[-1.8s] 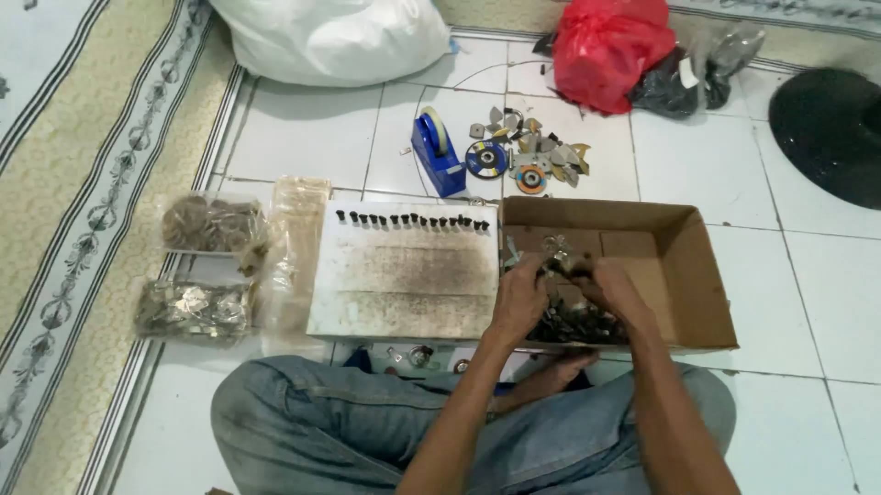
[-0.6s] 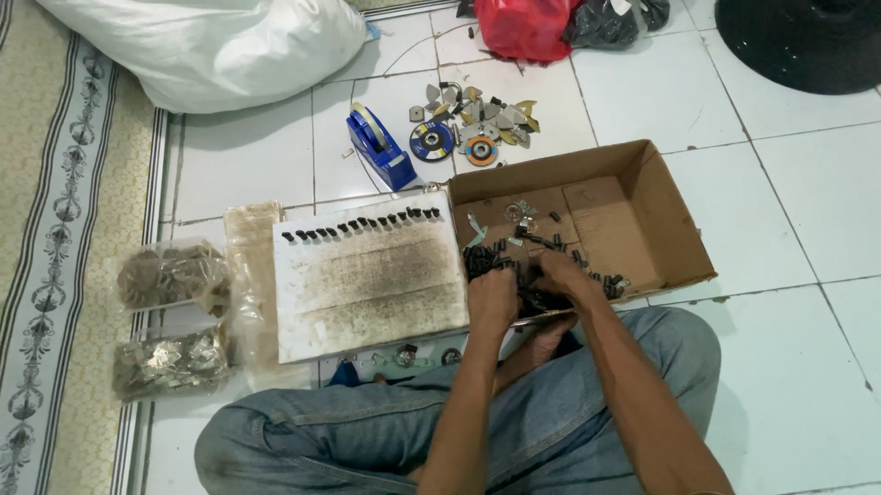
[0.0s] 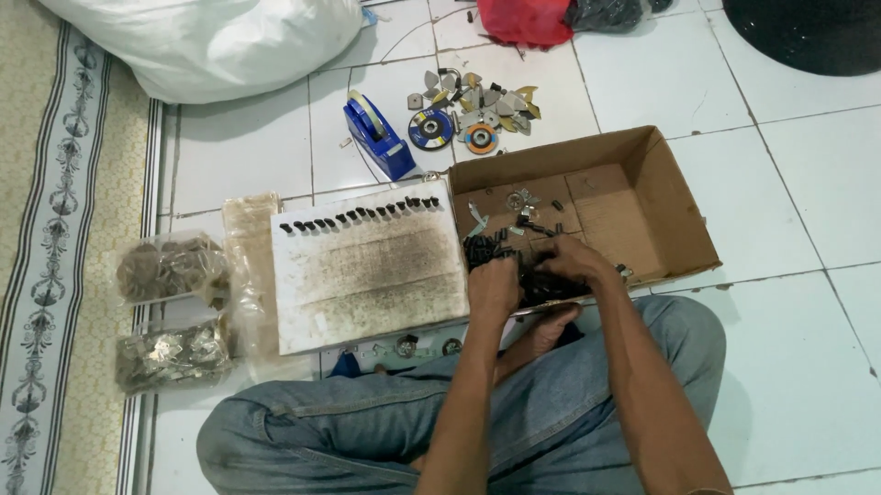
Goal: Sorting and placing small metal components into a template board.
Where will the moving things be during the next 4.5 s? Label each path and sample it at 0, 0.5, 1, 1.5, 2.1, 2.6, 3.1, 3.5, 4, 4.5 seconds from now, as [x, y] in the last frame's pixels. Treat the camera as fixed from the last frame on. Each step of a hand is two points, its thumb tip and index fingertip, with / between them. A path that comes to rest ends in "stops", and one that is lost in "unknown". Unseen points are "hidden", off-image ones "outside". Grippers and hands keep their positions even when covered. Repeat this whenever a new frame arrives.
left hand: [505, 276]/[506, 288] [513, 274]/[512, 280] [515, 273]/[518, 278] [518, 280]/[517, 285] [517, 283]/[513, 291] [511, 281]/[511, 294] [511, 280]/[511, 291] [508, 259]/[507, 264] [518, 244]/[513, 238] [514, 247]/[507, 233]
right hand: [538, 272]/[531, 254] [530, 271]/[529, 248] [547, 261]/[532, 254] [563, 243]/[559, 225] [528, 215]/[536, 233] [531, 229]/[544, 243] [536, 226]/[540, 225] [526, 232]/[538, 237] [532, 242]/[532, 223] [526, 241]/[522, 232]

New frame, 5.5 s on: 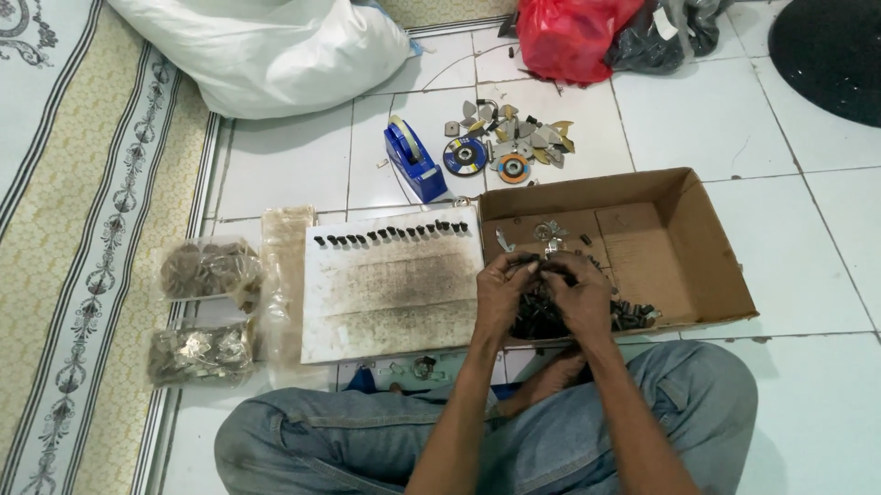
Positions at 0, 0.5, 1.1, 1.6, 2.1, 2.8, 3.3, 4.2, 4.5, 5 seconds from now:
small black cylindrical component: [538, 265] [529, 260] [535, 258] [546, 257] [547, 263] [433, 302] [334, 241] [329, 236] stops
left hand: [533, 266]/[529, 256] [525, 265]/[523, 255] [528, 263]/[524, 254] [537, 261]/[532, 252] [542, 265]/[536, 256] [429, 306]/[430, 302] [347, 250]/[334, 243] [341, 251]/[331, 242] [344, 254]/[339, 245] [475, 267]/[477, 252]
right hand: [548, 268]/[548, 257] [549, 256]/[553, 246] [547, 256]/[548, 250] [557, 257]/[557, 254] [557, 268]/[554, 266] [446, 306]/[445, 294] [353, 240]/[346, 233] [348, 239]/[344, 227] [354, 242]/[349, 225] [514, 244]/[503, 230]

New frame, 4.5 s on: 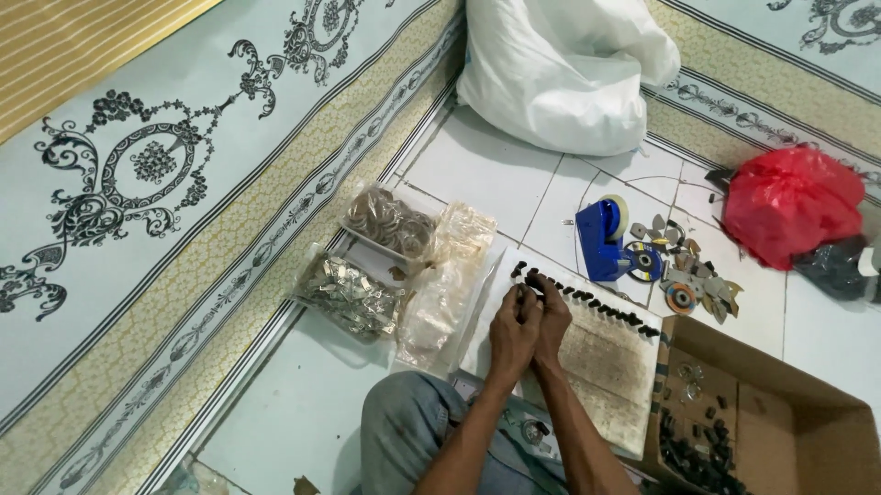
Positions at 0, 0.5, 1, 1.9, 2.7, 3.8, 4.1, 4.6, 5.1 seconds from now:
small black cylindrical component: hidden hidden hidden hidden hidden [693, 409] [694, 409] [711, 413] [714, 414]
left hand: [538, 303]/[518, 287] [667, 394]/[661, 377] [634, 428]/[633, 433] [667, 442]/[666, 425] [676, 429]/[672, 442] [702, 418]/[698, 403] [709, 419]/[706, 405] [719, 421]/[717, 410] [721, 423]/[714, 412]
right hand: [529, 291]/[532, 274] [694, 390]/[688, 371] [682, 444]/[677, 426] [670, 442]/[670, 430] [712, 438]/[705, 443] [703, 425]/[703, 407] [724, 422]/[727, 412] [730, 421]/[733, 413] [737, 424]/[733, 412]

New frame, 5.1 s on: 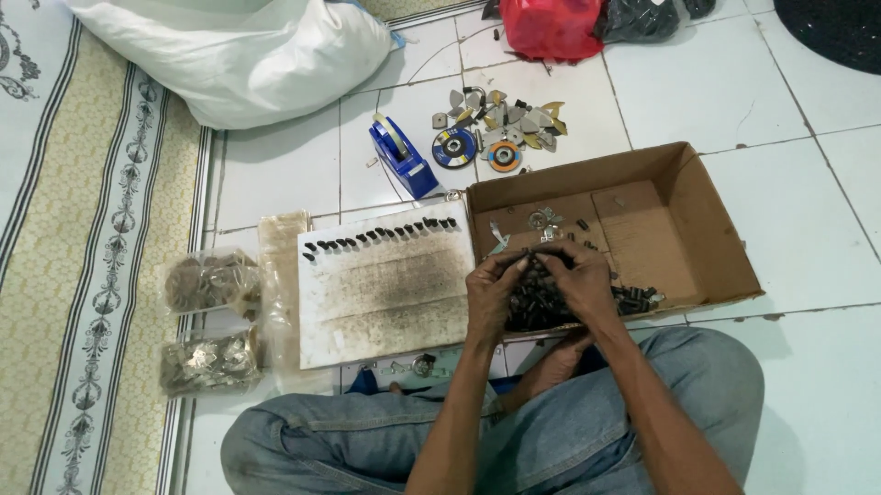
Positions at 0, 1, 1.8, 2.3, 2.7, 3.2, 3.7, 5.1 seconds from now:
small black cylindrical component: [531, 254] [467, 302] [329, 258] [325, 259] stops
left hand: [526, 263]/[522, 255] [460, 315]/[461, 300] [324, 275]/[326, 263] [328, 276]/[322, 263] [327, 278]/[321, 267] [407, 290]/[407, 277] [515, 292]/[517, 280] [520, 290]/[523, 306]
right hand: [542, 253]/[537, 244] [479, 312]/[479, 293] [333, 261]/[330, 250] [333, 261]/[327, 249] [334, 265]/[326, 248] [456, 243]/[453, 236] [558, 260]/[561, 252] [548, 270]/[547, 256]

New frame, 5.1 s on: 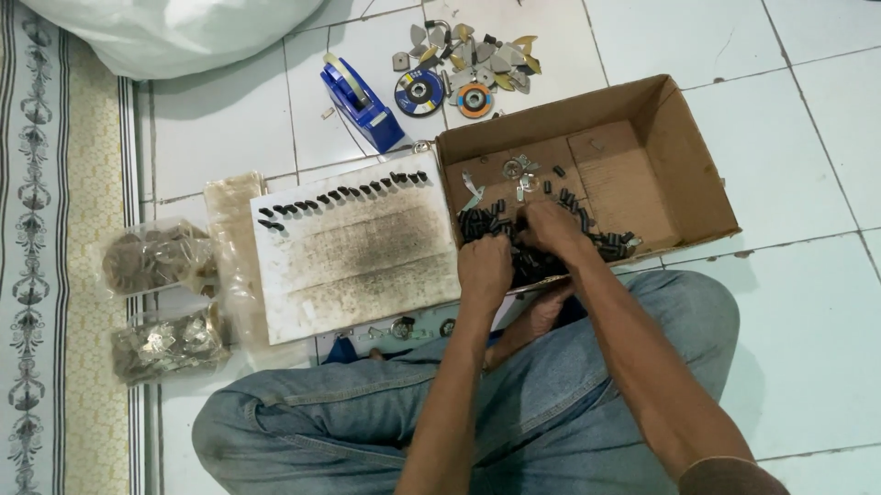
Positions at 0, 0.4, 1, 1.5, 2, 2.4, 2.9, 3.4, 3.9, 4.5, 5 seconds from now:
small black cylindrical component: hidden hidden hidden hidden [513, 221] [517, 219] [513, 221] [505, 222] [440, 247] [309, 233] [310, 227]
left hand: [495, 247]/[499, 262] [494, 246]/[496, 263] [493, 248]/[497, 259] [494, 251]/[496, 226] [513, 235]/[509, 220] [513, 231]/[506, 218] [511, 230]/[506, 221] [502, 230]/[502, 219] [435, 250]/[433, 246] [287, 252]/[302, 242] [296, 249]/[294, 239]
right hand: [523, 225]/[521, 210] [525, 230]/[539, 216] [525, 210]/[534, 206] [503, 233]/[503, 209] [528, 229]/[524, 212] [532, 215]/[533, 200] [526, 223]/[523, 212] [517, 229]/[514, 214] [435, 252]/[428, 250] [317, 234]/[309, 218] [316, 228]/[308, 214]

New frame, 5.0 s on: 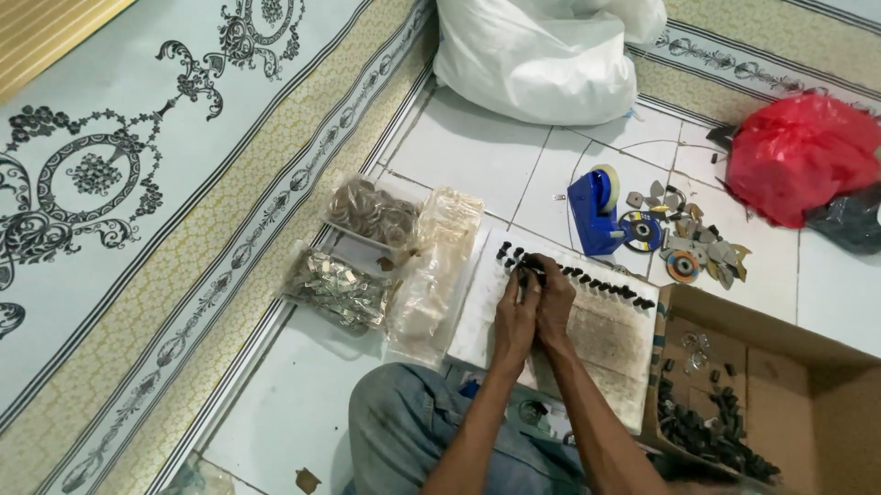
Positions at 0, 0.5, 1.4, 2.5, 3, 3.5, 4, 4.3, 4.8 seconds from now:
small black cylindrical component: [523, 267] [521, 266] [502, 261] stops
small black cylindrical component: hidden hidden hidden hidden hidden [667, 377] [693, 385] [713, 394] [715, 380]
left hand: [537, 283]/[513, 269] [535, 285]/[511, 272] [677, 385]/[680, 371] [637, 407]/[633, 420] [649, 419]/[649, 400] [685, 384]/[667, 370] [686, 391]/[683, 377] [701, 397]/[695, 382] [712, 389]/[704, 378]
right hand: [527, 271]/[531, 257] [526, 273]/[529, 260] [703, 382]/[700, 372] [651, 380]/[657, 368] [638, 360]/[641, 372] [668, 389]/[673, 373] [707, 387]/[708, 379] [744, 391]/[740, 384] [741, 393]/[739, 382]

